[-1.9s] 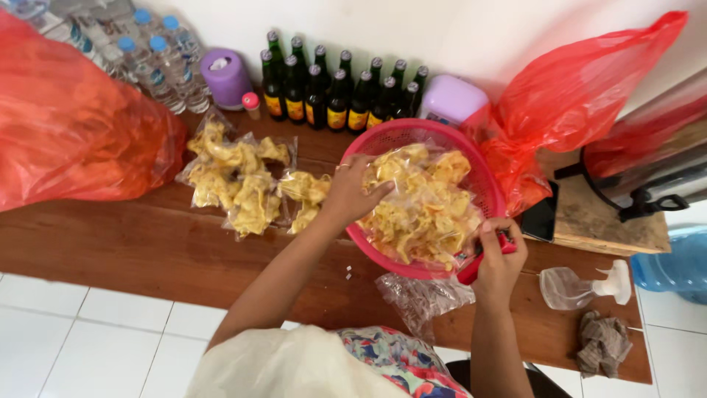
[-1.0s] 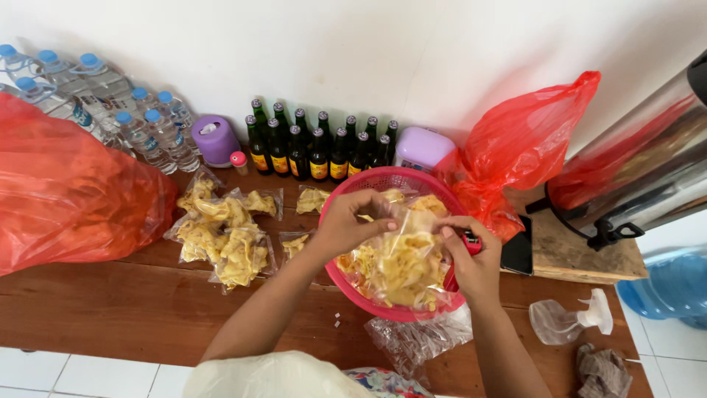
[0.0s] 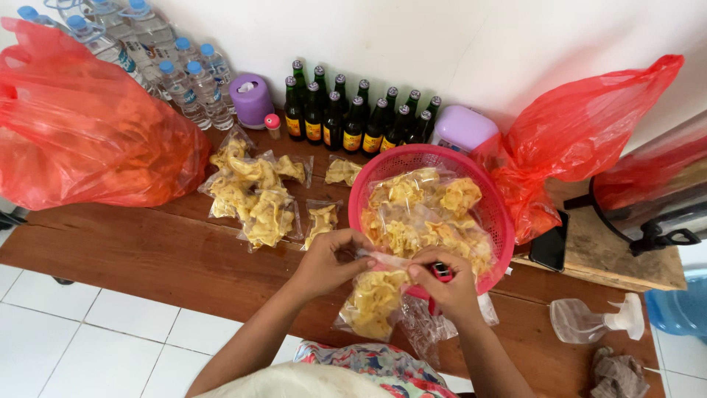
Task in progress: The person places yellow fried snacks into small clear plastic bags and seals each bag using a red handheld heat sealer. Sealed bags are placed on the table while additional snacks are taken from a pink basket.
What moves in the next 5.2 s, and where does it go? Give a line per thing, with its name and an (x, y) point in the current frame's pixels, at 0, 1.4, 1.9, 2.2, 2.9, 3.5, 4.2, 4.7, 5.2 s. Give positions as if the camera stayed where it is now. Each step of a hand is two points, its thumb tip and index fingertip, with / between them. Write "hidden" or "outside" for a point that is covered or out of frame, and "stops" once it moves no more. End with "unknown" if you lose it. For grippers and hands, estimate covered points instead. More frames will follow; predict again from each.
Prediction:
red handheld stapler-style sealer: (439, 283) (384, 283) (389, 275) (393, 275) (391, 277) (406, 268) (406, 274) (477, 276) (467, 272)
small clear bag of yellow snacks: (373, 298) (361, 298) (367, 298) (365, 300) (362, 301) (359, 296) (350, 297) (299, 217) (299, 217)
left hand: (369, 265)/(369, 251) (351, 291)/(348, 281) (356, 293)/(358, 287) (353, 292)/(356, 279) (365, 291)/(364, 285) (360, 292)/(358, 282) (359, 292)/(355, 287) (376, 226)/(373, 200) (392, 215)/(391, 213)
right hand: (413, 270)/(411, 266) (392, 263)/(385, 263) (392, 243)/(386, 253) (400, 240)/(392, 252) (397, 239)/(391, 259) (421, 230)/(410, 238) (417, 238)/(407, 257) (472, 243)/(475, 250) (452, 247)/(456, 251)

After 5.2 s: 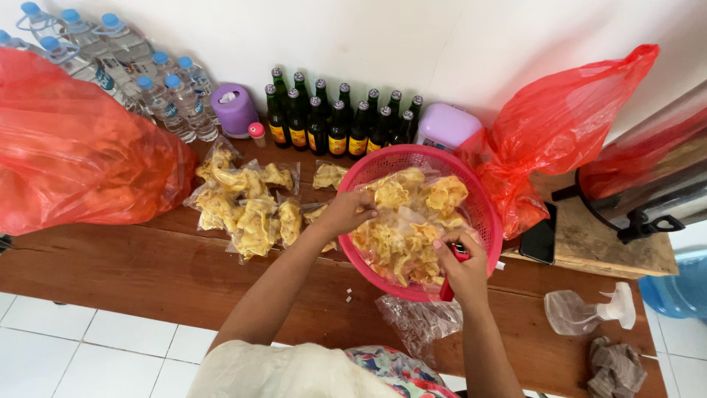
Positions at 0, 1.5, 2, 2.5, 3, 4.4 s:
red handheld stapler-style sealer: (453, 270) (379, 272) (335, 282) (329, 288) (334, 287) (339, 284)
small clear bag of yellow snacks: (402, 237) (310, 296) (292, 289) (299, 297) (298, 295) (306, 298)
left hand: (378, 215)/(377, 213) (310, 257)/(303, 252) (285, 263)/(277, 250) (282, 274)/(282, 269) (287, 273)/(287, 267) (303, 278)/(304, 272)
right hand: (437, 245)/(442, 248) (358, 248)/(358, 242) (318, 262)/(316, 254) (315, 269)/(312, 264) (315, 271)/(313, 267) (323, 282)/(323, 276)

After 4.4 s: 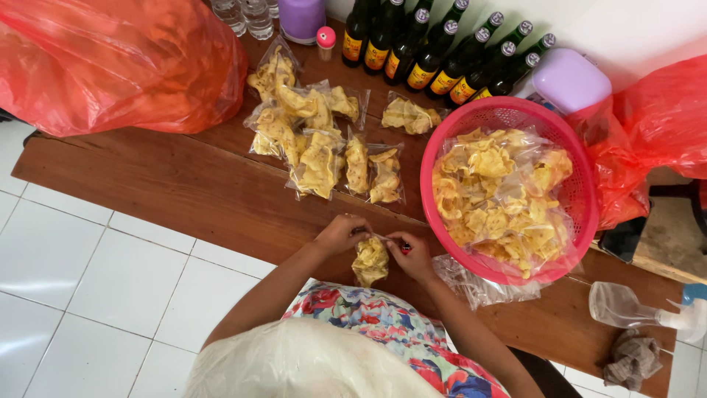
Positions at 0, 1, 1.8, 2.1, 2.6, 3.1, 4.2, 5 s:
red handheld stapler-style sealer: (404, 250) hidden (410, 261) (411, 259) (399, 240) (395, 244) (407, 269) (411, 275)
left hand: (369, 237)/(370, 231) (365, 239)/(369, 235) (367, 236)/(366, 232) (371, 238)/(369, 236) (380, 247)/(377, 245) (384, 261)/(380, 245) (365, 242)/(367, 224) (383, 247)/(379, 238)
right hand: (388, 244)/(388, 238) (395, 251)/(392, 245) (404, 252)/(403, 238) (422, 236)/(417, 240) (414, 205)/(407, 220) (405, 205)/(402, 223) (383, 242)/(384, 237) (388, 245)/(391, 246)

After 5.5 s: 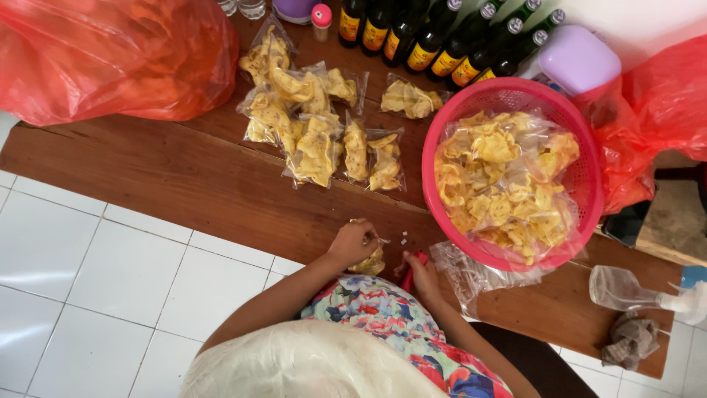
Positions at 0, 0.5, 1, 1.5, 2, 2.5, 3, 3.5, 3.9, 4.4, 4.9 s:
red handheld stapler-style sealer: (413, 270) (403, 233) (398, 229) (393, 229) (395, 229) (432, 214) (434, 227) (433, 229) (434, 229) (429, 225) (498, 257)
small clear bag of yellow snacks: (370, 261) (373, 250) (370, 262) (375, 265) (369, 257) (367, 235) (384, 254) (386, 270) (389, 268) (385, 267) (351, 146)
left hand: (376, 243)/(371, 239) (374, 243)/(368, 238) (373, 247)/(367, 240) (376, 248)/(372, 244) (370, 265)/(368, 238) (357, 222)/(350, 193) (384, 231)/(379, 226) (399, 249)/(397, 240) (409, 260)/(402, 241) (402, 256)/(398, 237) (374, 156)/(370, 130)
right hand: (407, 252)/(404, 258) (384, 233)/(390, 231) (396, 206)/(393, 215) (393, 205)/(391, 216) (397, 201)/(395, 218) (453, 184)/(440, 193) (446, 196)/(439, 200) (452, 195)/(439, 204) (452, 192)/(436, 216) (451, 189)/(435, 205) (524, 227)/(507, 238)

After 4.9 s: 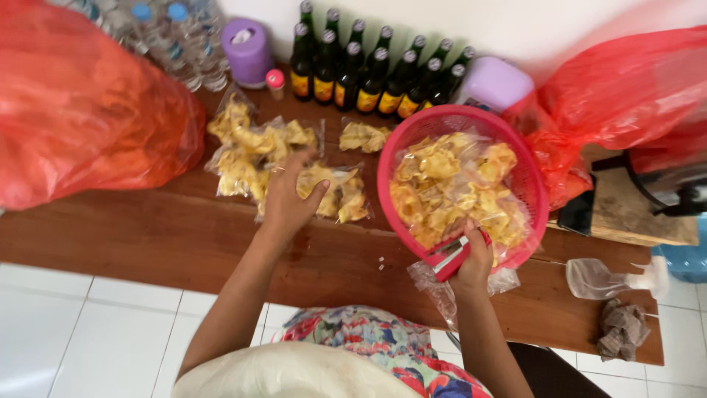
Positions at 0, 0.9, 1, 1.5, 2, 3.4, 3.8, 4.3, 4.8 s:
red handheld stapler-style sealer: (454, 254) (459, 242) (433, 241) (374, 242) (369, 248) (377, 275) (403, 254) (384, 239) (395, 235)
small clear bag of yellow snacks: (317, 180) (325, 124) stops
small clear bag of yellow snacks: hidden (406, 214) (372, 260) (328, 273) (327, 278) (335, 298) (332, 275) (352, 251) (350, 257)
left hand: (328, 181)/(321, 159) (402, 194)/(408, 176) (376, 209)/(377, 202) (309, 226)/(308, 223) (311, 235)/(313, 231) (325, 254)/(323, 249) (323, 251)/(321, 245) (343, 263)/(345, 244) (345, 254)/(339, 247)
right hand: (470, 223)/(459, 236) (434, 224)/(438, 217) (414, 223)/(413, 224) (356, 229)/(357, 226) (355, 232)/(351, 233) (365, 263)/(358, 254) (392, 236)/(388, 227) (397, 209)/(388, 221) (410, 196)/(401, 222)

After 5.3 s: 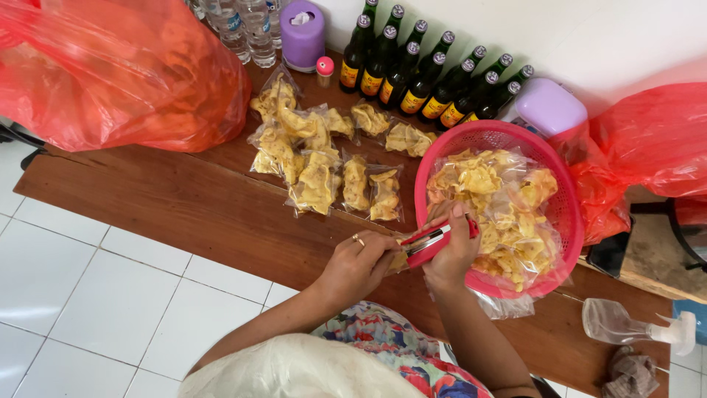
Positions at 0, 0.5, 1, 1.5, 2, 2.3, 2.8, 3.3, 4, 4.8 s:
red handheld stapler-style sealer: (433, 240) (453, 230) (406, 247) (395, 272) (416, 249) (414, 244) (415, 247) (592, 241) (517, 272) (458, 277)
small clear bag of yellow snacks: (395, 259) (389, 252) (349, 280) (345, 299) (380, 272) (390, 266) (390, 278) (292, 141) (250, 171) (250, 171)
small clear bag of yellow snacks: hidden hidden hidden hidden hidden hidden hidden (517, 233) (467, 263) (398, 288)
left hand: (391, 252)/(391, 245) (373, 240)/(380, 228) (338, 235)/(343, 223) (364, 260)/(360, 257) (381, 270)/(371, 265) (377, 276)/(381, 261) (391, 278)/(382, 272) (355, 167)/(347, 131) (470, 230)/(484, 205) (402, 232)/(403, 228)
right hand: (458, 203)/(441, 224) (483, 197)/(457, 214) (384, 247)/(383, 238) (380, 259)/(378, 252) (433, 220)/(418, 227) (426, 208)/(413, 226) (423, 210)/(412, 234) (554, 214)/(566, 220) (503, 244)/(503, 243) (446, 251)/(445, 247)

